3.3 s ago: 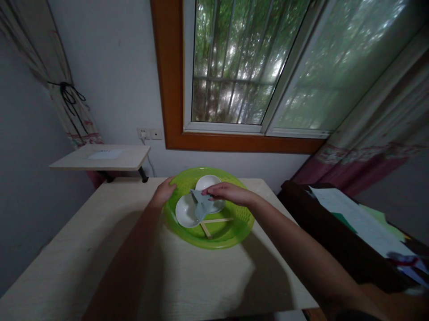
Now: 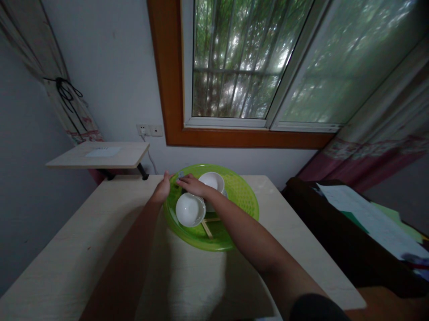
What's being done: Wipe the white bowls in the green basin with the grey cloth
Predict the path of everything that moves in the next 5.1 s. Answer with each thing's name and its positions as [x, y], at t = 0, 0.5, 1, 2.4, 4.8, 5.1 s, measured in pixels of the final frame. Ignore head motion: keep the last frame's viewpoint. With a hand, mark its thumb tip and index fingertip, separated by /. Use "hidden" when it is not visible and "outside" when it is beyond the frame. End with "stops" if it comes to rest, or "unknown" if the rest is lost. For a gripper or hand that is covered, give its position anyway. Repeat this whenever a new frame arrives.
grey cloth: [181, 178] [173, 197] [175, 207] [211, 174] hidden [236, 205]
left hand: [171, 170]/[180, 176] [168, 171]/[179, 176] [170, 173]/[179, 178] [176, 179]/[180, 179] stops
right hand: [176, 182]/[177, 184] [169, 192]/[174, 200] [170, 205]/[176, 212] [212, 168]/[216, 173] unknown

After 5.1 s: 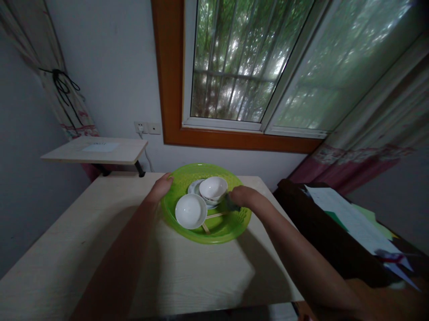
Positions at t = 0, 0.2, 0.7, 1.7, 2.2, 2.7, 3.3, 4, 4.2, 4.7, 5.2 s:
grey cloth: [230, 202] [224, 221] [230, 218] [230, 186] hidden hidden [231, 202] [230, 197] [230, 207] [232, 214] [230, 220]
right hand: [229, 199]/[232, 201] [223, 217]/[230, 219] [230, 213]/[236, 213] [233, 192]/[231, 194] unknown

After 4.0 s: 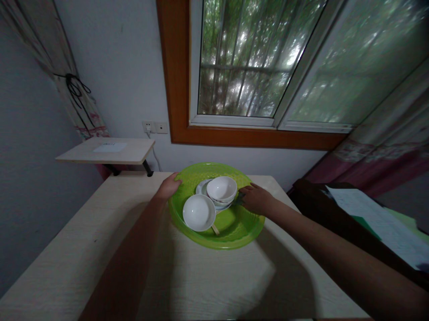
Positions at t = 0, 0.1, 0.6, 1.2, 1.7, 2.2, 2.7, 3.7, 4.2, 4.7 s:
grey cloth: [241, 198] [241, 209] [243, 217] [241, 223] [241, 205] [236, 231] [243, 200] [242, 198] [236, 176] [246, 200]
right hand: [244, 202]/[244, 203] [243, 206]/[246, 206] [243, 215]/[249, 215] [240, 217]/[248, 220] [244, 208]/[246, 206] [237, 227]/[246, 231] [245, 205]/[246, 205] [248, 203]/[246, 204] [242, 186]/[234, 182] [249, 205]/[247, 203]

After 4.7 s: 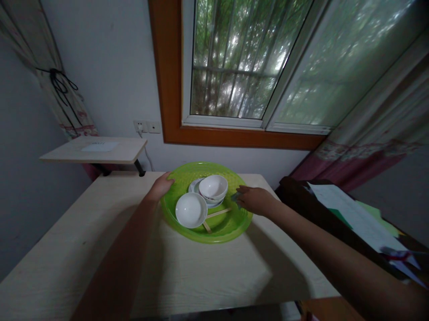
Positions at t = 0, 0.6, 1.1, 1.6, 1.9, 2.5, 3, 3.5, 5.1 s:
grey cloth: [236, 197] [222, 170] [238, 186] [236, 215] [222, 230] [217, 232] [214, 233] hidden [214, 172]
white bowl: [191, 210] [191, 210] [191, 210] [191, 210] [191, 210] [191, 210] [191, 210] [191, 210] [195, 200]
right hand: [239, 201]/[237, 200] [229, 181]/[223, 171] [242, 195]/[237, 187] [241, 221]/[234, 218] [229, 239]/[220, 234] [233, 210]/[244, 216] [216, 230]/[223, 241] [232, 211]/[243, 216] [216, 172]/[217, 163]

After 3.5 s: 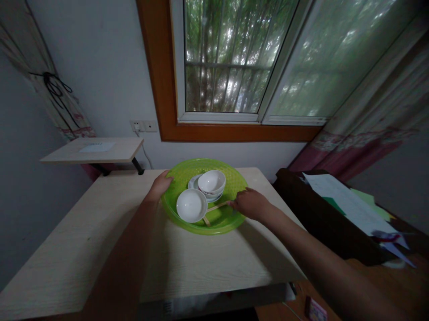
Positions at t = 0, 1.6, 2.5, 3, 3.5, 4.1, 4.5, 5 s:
grey cloth: hidden [210, 167] [194, 174] [192, 178] [196, 179] [193, 174] [192, 177] [194, 182]
white bowl: [192, 205] [194, 195] [194, 173] [196, 176] [194, 174] [193, 171] [194, 175] [195, 177]
left hand: [173, 179]/[175, 173] [189, 185]/[190, 181] [188, 165]/[191, 167] [190, 166]/[192, 168] [186, 165]/[187, 169] [183, 164]/[185, 167] [188, 166]/[190, 169] [190, 167]/[192, 170]
right hand: [228, 203]/[239, 207] [212, 166]/[213, 157] [199, 183]/[192, 181] [191, 195]/[189, 179] [194, 191]/[195, 186] [195, 184]/[197, 182] [198, 184]/[191, 179] [197, 189]/[191, 181]

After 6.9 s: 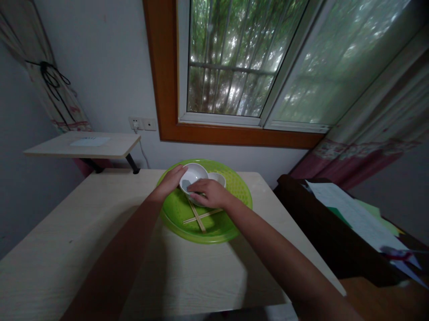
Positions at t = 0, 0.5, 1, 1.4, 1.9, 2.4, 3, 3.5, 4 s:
grey cloth: [188, 186] [188, 183] [188, 181] [193, 175] [196, 172] [189, 178] [196, 168] [190, 179] [196, 169]
right hand: [190, 197]/[187, 193] [187, 208]/[181, 188] [189, 199]/[190, 193] [186, 204]/[181, 184] [190, 195]/[194, 183] [188, 201]/[184, 191] [194, 193]/[192, 177] [192, 198]/[188, 188] [188, 200]/[189, 176]

